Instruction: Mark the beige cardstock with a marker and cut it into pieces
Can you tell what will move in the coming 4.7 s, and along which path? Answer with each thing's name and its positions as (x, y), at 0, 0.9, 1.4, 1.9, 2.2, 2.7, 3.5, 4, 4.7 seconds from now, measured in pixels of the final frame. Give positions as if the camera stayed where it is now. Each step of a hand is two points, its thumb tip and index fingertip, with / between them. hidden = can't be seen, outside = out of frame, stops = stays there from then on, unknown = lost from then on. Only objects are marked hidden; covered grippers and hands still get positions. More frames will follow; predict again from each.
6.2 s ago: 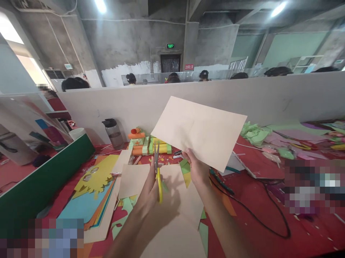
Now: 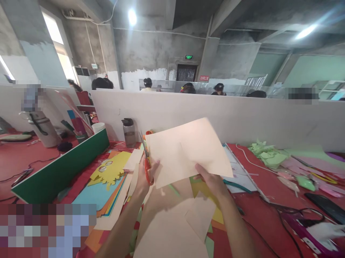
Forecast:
beige cardstock sheet: (186, 151) (219, 145) (211, 146) (206, 147) (203, 147) (203, 146) (203, 147) (204, 147) (199, 147)
scissors with red and yellow handles: (147, 161) (182, 183) (182, 183) (182, 181) stops
left hand: (161, 159)/(156, 156) (183, 182)/(188, 191) (183, 181)/(188, 194) (183, 177)/(187, 191) (181, 175)/(187, 188) (181, 174)/(187, 189) (182, 175)/(185, 189) (181, 178)/(185, 189) (179, 177)/(184, 190)
right hand: (196, 165)/(197, 171) (204, 157)/(207, 154) (200, 158)/(201, 156) unknown

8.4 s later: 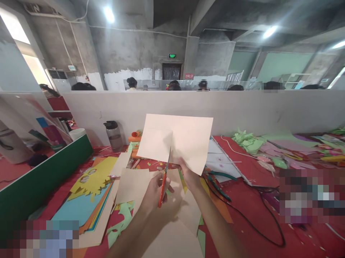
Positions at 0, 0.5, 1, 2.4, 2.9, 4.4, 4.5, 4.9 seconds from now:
left hand: (170, 175)/(168, 184) (171, 177)/(169, 182) (169, 177)/(168, 182) (169, 179)/(164, 183) (167, 179)/(164, 182) (168, 177)/(165, 178) stops

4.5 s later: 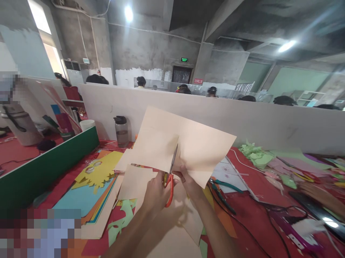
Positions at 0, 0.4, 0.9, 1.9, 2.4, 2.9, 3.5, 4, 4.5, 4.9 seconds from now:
beige cardstock sheet: (181, 145) (181, 144) (178, 146) (178, 145) (177, 146) (177, 145) (176, 147) (175, 147) stops
left hand: (172, 179)/(170, 180) (172, 178)/(169, 179) (173, 179)/(167, 179) (172, 180)/(167, 179) (171, 176)/(169, 181) (171, 177)/(168, 184) (172, 178)/(168, 187) (171, 176)/(167, 186) (172, 177)/(168, 182) (168, 174)/(169, 180)
right hand: (182, 165)/(173, 169) (181, 165)/(171, 170) (180, 166)/(167, 168) (180, 165)/(167, 168) (180, 166)/(165, 175) (179, 166)/(165, 175) (177, 168)/(166, 177) (178, 168)/(168, 174) (176, 169)/(169, 176) (176, 168)/(168, 179)

